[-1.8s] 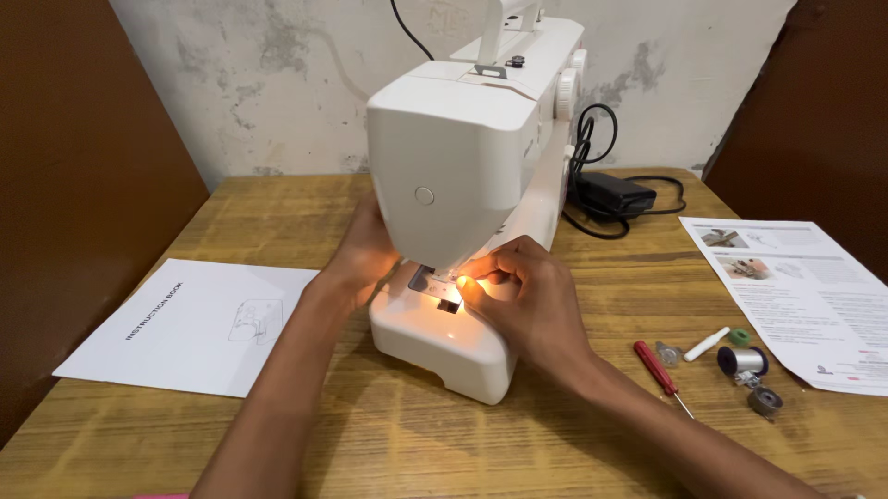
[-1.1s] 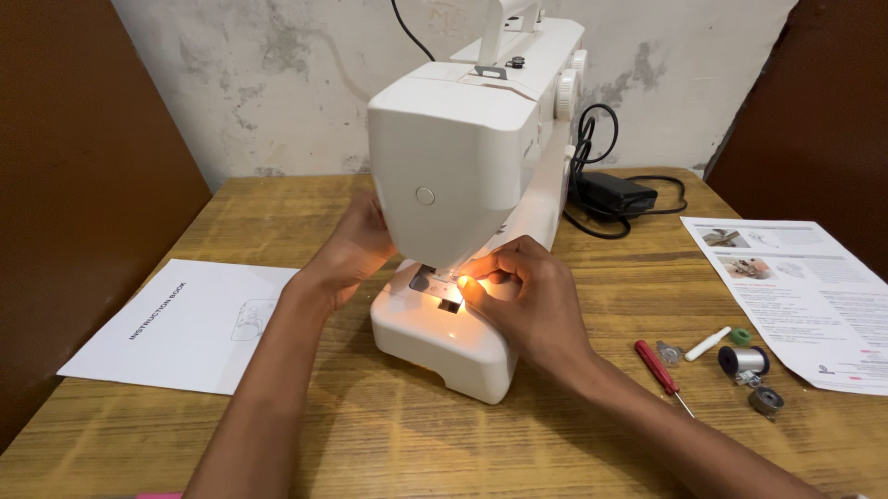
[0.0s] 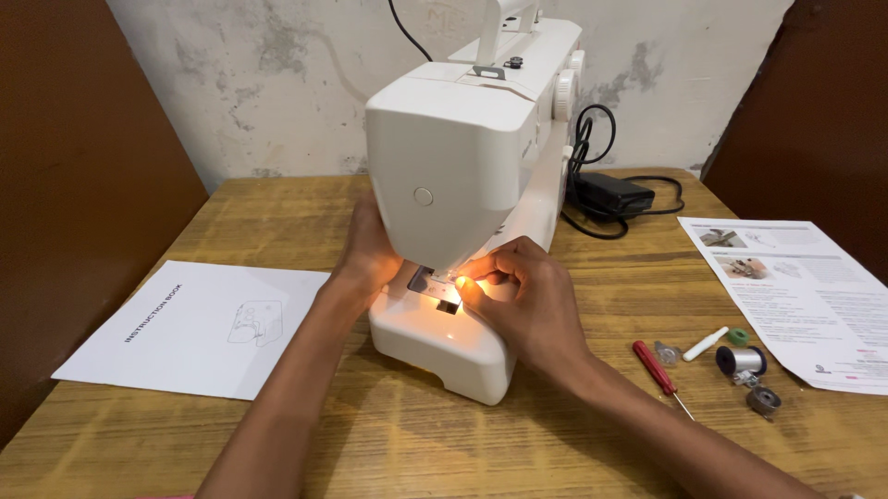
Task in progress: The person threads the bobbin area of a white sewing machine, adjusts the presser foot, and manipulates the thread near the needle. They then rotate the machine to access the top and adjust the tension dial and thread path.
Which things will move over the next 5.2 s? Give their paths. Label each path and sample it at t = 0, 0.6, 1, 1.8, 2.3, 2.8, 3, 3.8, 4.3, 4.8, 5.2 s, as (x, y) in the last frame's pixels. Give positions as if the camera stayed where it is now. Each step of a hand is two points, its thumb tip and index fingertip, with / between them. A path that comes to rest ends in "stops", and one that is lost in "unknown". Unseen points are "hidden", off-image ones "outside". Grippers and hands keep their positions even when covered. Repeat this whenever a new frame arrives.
left hand: (422, 221)/(428, 212) (420, 210)/(424, 200) (417, 201)/(423, 196) (417, 207)/(420, 190) (413, 247)/(420, 240) (412, 262)/(420, 253) (413, 264)/(421, 253) (418, 254)/(426, 242) (419, 252)/(427, 240) (420, 255)/(426, 252) (418, 256)/(423, 236)
right hand: (466, 290)/(471, 273) (466, 289)/(472, 273) (465, 291)/(471, 273) (466, 291)/(474, 272) (465, 293)/(471, 270) (464, 290)/(470, 270) (465, 291)/(473, 272) (465, 291)/(472, 269) (466, 292)/(474, 273) (481, 279)/(492, 265) (489, 269)/(499, 259)

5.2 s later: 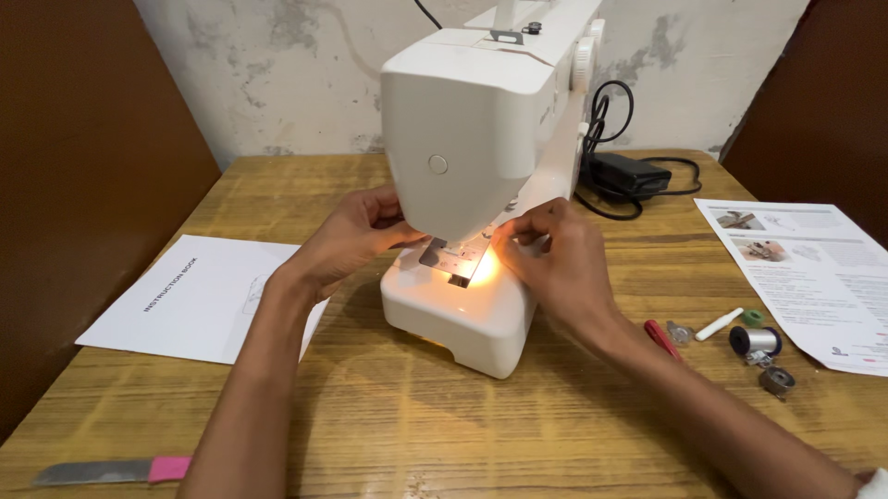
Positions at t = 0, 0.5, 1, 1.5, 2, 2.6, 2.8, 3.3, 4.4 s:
clear plastic bobbin: (680, 335) (680, 335) (680, 335) (680, 335) (680, 335) (680, 335) (680, 324) (678, 299) hidden
right hand: (501, 243)/(511, 234) (506, 227)/(519, 222) (509, 221)/(520, 213) (544, 224)/(547, 211) (701, 269)/(706, 268) (681, 331)/(675, 305) (677, 332)/(670, 313) (670, 298)/(674, 287) (667, 322)/(663, 306)

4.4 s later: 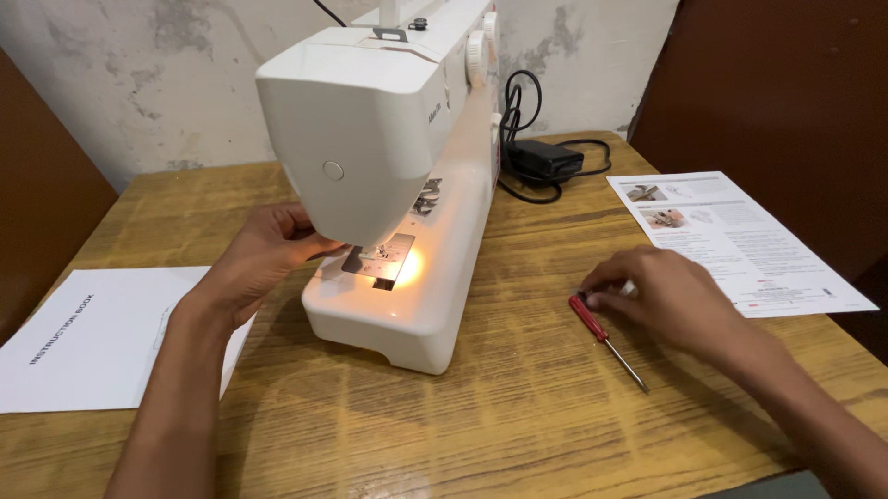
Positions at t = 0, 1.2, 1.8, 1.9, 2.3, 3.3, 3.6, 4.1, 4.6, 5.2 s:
spool of silver-white thread: hidden (669, 303) (675, 244) (666, 230) (612, 248) (611, 263) stops
metal presser foot: (667, 320) (667, 320) (667, 320) (667, 320) (667, 320) (664, 310) (657, 314) (627, 284) (497, 234) (417, 240)
right hand: (590, 303)/(586, 288) (681, 312)/(674, 291) (677, 260)/(683, 239) (666, 249)/(675, 233) (613, 258)/(618, 240) (648, 328)/(678, 318) (652, 326)/(664, 320) (633, 287)/(636, 285) (506, 231)/(504, 235) (419, 238)/(423, 229)

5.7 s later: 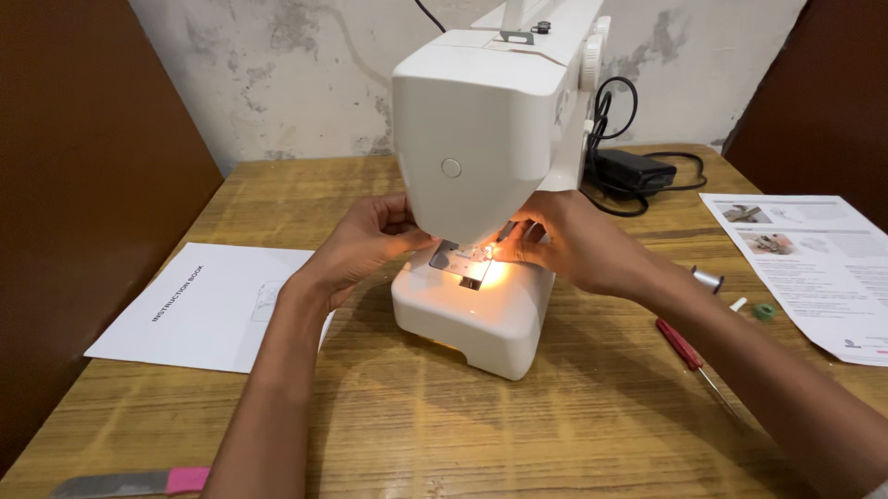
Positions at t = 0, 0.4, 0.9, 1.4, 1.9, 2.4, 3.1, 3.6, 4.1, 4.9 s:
metal presser foot: (494, 249) (492, 248) (489, 250) (485, 251) (487, 247) (485, 248) (483, 251) (484, 258) (474, 256) (473, 253)
right hand: (512, 252)/(493, 222) (511, 251)/(492, 225) (501, 275)/(503, 231) (500, 267)/(501, 233) (508, 255)/(500, 229) (512, 245)/(501, 227) (521, 240)/(495, 223) (496, 272)/(503, 219) (478, 263)/(487, 232) (495, 242)/(493, 227)

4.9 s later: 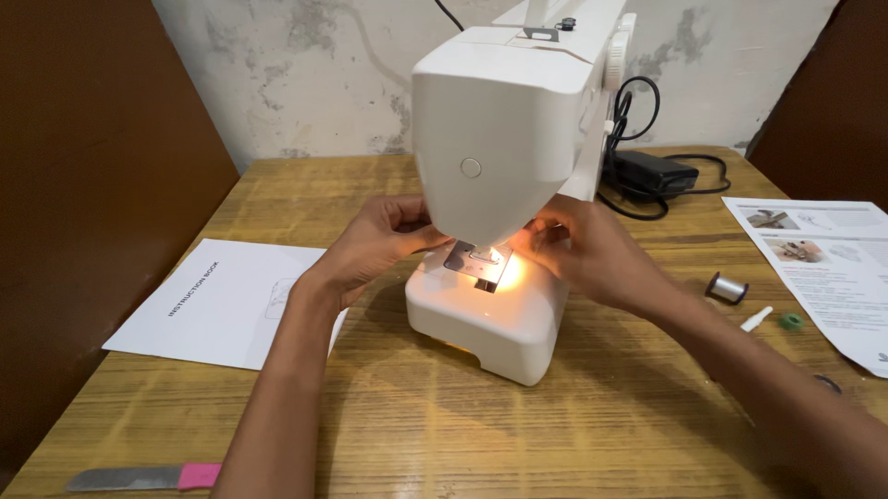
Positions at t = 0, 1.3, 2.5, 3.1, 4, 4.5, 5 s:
right hand: (511, 244)/(509, 229) (494, 242)/(488, 221) (491, 238)/(485, 215) (493, 237)/(490, 217) (492, 235)/(496, 218) (491, 234)/(490, 216) (501, 229)/(495, 214)

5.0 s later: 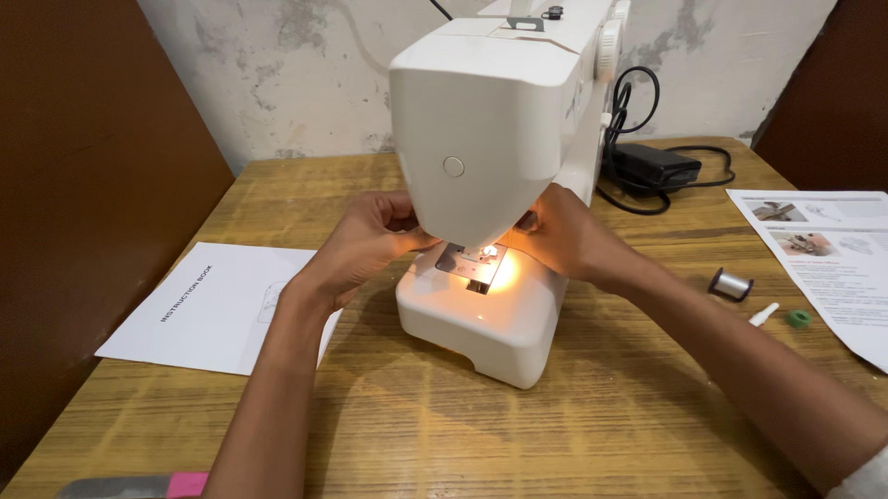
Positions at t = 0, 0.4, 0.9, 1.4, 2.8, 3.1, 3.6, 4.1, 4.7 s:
left hand: (450, 234)/(447, 228) (448, 232)/(446, 223) (448, 231)/(446, 224) (444, 232)/(445, 226) (448, 211)/(457, 203) (450, 214)/(457, 206) (444, 194)/(453, 192) (455, 228)/(455, 213) (452, 235)/(455, 219)
right hand: (497, 230)/(491, 214) (498, 234)/(497, 217) (497, 235)/(507, 220) (498, 234)/(505, 224) (504, 200)/(489, 200) (504, 192)/(483, 192) (509, 190)/(498, 196) (488, 166)/(486, 159) (492, 157)/(487, 145)

